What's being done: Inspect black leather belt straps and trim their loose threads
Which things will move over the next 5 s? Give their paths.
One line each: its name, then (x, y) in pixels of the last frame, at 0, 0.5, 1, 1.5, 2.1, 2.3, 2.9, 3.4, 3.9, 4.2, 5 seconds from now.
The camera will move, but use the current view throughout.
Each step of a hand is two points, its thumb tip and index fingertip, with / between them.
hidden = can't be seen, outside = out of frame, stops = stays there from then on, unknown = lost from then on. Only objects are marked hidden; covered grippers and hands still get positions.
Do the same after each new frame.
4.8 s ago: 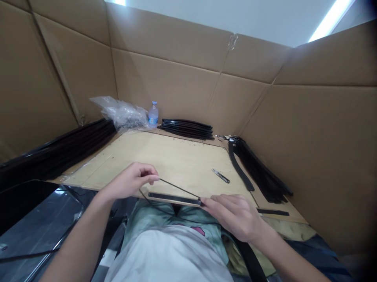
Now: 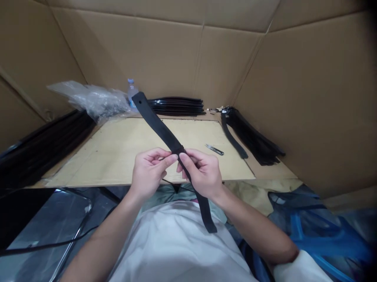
black leather belt strap: (181, 156) (178, 159) (172, 160) (181, 173) (183, 174) (181, 177) (178, 174) (184, 173) (181, 166) (178, 174) (150, 127)
thin black cord: (171, 184) hidden hidden hidden (167, 182) (168, 182) (166, 179) (168, 184) (164, 179) (164, 180) (162, 165)
left hand: (175, 156)/(170, 160) (176, 164)/(172, 166) (177, 165)/(171, 168) (173, 165)/(170, 164) (172, 164)/(164, 171) (168, 162)/(162, 169) (172, 162)/(164, 164) (172, 162)/(165, 166) (162, 152)/(158, 158) (165, 154)/(160, 162) (147, 109)/(137, 119)
right hand: (183, 157)/(177, 161) (180, 168)/(177, 156) (179, 176)/(174, 159) (183, 177)/(175, 161) (182, 181)/(175, 173) (182, 182)/(171, 168) (178, 178)/(175, 178) (180, 178)/(187, 174) (185, 165)/(179, 160) (178, 183)/(171, 170) (188, 234)/(191, 233)

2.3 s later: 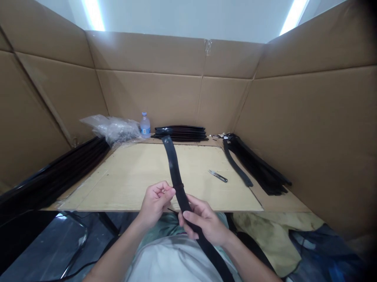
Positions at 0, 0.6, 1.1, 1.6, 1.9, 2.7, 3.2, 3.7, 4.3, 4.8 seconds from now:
black leather belt strap: (185, 205) (182, 202) (188, 201) (185, 194) (182, 202) (161, 158) (159, 159) (161, 159) (169, 167) (166, 171)
thin black cord: (173, 210) (171, 207) (173, 212) (169, 207) (169, 208) (169, 193) (167, 193) (168, 195) (173, 197) (169, 196)
left hand: (174, 189)/(168, 197) (177, 189)/(170, 191) (177, 189)/(171, 193) (168, 178)/(164, 184) (171, 180)/(166, 188) (159, 145)/(151, 152) (159, 147)/(151, 154) (163, 149)/(155, 155) (171, 154)/(160, 161) (156, 155)/(150, 161)
right hand: (186, 211)/(176, 195) (182, 206)/(179, 206) (184, 206)/(191, 203) (189, 192)/(184, 187) (182, 211)/(176, 197) (193, 279)/(196, 277) (202, 233)/(201, 240) (188, 281)/(182, 253) (137, 253)/(133, 250) (195, 267)/(201, 271)

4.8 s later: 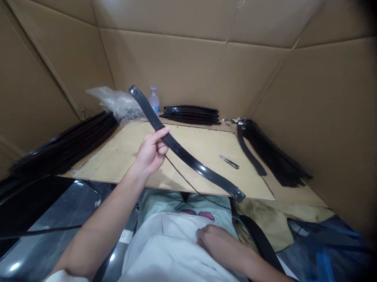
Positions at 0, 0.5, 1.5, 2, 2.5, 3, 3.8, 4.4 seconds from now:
black leather belt strap: (179, 150) (180, 161) (182, 154) (180, 152) (177, 151) (177, 159) (179, 160) (180, 167)
thin black cord: (181, 175) (178, 178) (179, 176) (173, 181) stops
left hand: (169, 132)/(162, 137) (163, 138)/(158, 141) (170, 142)/(165, 148) (166, 146)/(164, 151) (163, 146)/(161, 153) stops

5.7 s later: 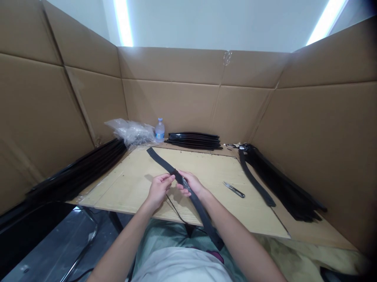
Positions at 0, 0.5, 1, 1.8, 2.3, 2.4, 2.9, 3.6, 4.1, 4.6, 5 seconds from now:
black leather belt strap: (190, 192) (190, 192) (189, 192) (191, 194) (189, 191) (189, 191) (189, 190) (184, 186) (169, 171) (168, 169) (168, 172)
thin black cord: (176, 209) (176, 210) (176, 209) (178, 211) (178, 210) (177, 210) (178, 210) (175, 209) (169, 205) (170, 206) (172, 207)
left hand: (174, 177)/(173, 182) (175, 177)/(172, 184) (174, 175)/(173, 180) (178, 178)/(176, 185) (176, 177)/(175, 184) (176, 177)/(174, 184) (173, 176)/(171, 182) (166, 172)/(163, 178) (150, 167)/(149, 175) unknown
right hand: (179, 171)/(175, 178) (178, 171)/(175, 179) (177, 172)/(175, 178) (181, 176)/(179, 185) (180, 172)/(178, 183) (180, 171)/(177, 183) (180, 171)/(179, 184) (182, 175)/(171, 186) (194, 183)/(186, 188) (200, 177)/(200, 186) (201, 182)/(201, 181)

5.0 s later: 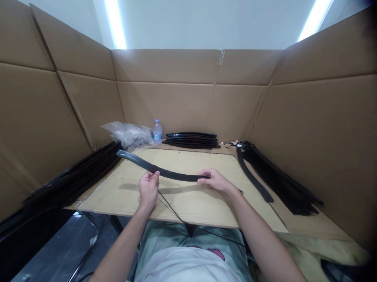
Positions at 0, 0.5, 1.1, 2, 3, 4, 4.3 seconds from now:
black leather belt strap: (166, 173) (165, 173) (162, 172) (161, 170) (164, 171) (168, 175) (179, 181)
thin black cord: (171, 208) (171, 208) (171, 208) (171, 208) (173, 207) (174, 208) (180, 212)
left hand: (159, 172)/(155, 178) (158, 173)/(153, 179) (159, 172)/(155, 176) (159, 173)/(156, 178) (163, 174)/(158, 175) (167, 176)/(162, 177) (175, 181)/(174, 181)
right hand: (199, 181)/(200, 180) (199, 182)/(205, 180) (195, 183)/(196, 183) (195, 180)/(197, 183) (196, 182)/(196, 177) (203, 193)/(196, 187) (202, 215)/(201, 209)

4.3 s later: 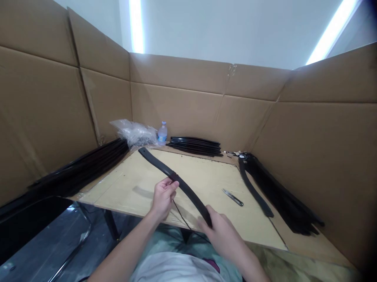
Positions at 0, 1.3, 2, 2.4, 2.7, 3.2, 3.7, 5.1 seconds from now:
black leather belt strap: (181, 184) (207, 216) (209, 219) (208, 218) (209, 216) (208, 215) (205, 220) (206, 221)
thin black cord: (180, 215) (193, 225) stops
left hand: (179, 183)/(177, 183) (202, 205)/(197, 210) (203, 206)/(199, 211) (202, 205)/(197, 210) (202, 205)/(197, 210) (197, 198)/(192, 203) (199, 204)/(194, 203) (199, 205)/(193, 209)
right hand: (201, 220)/(200, 215) (207, 199)/(201, 212) (206, 203)/(201, 215) (207, 200)/(201, 213) (208, 198)/(199, 215) (208, 204)/(203, 212) (202, 212)/(201, 214) (205, 201)/(198, 216)

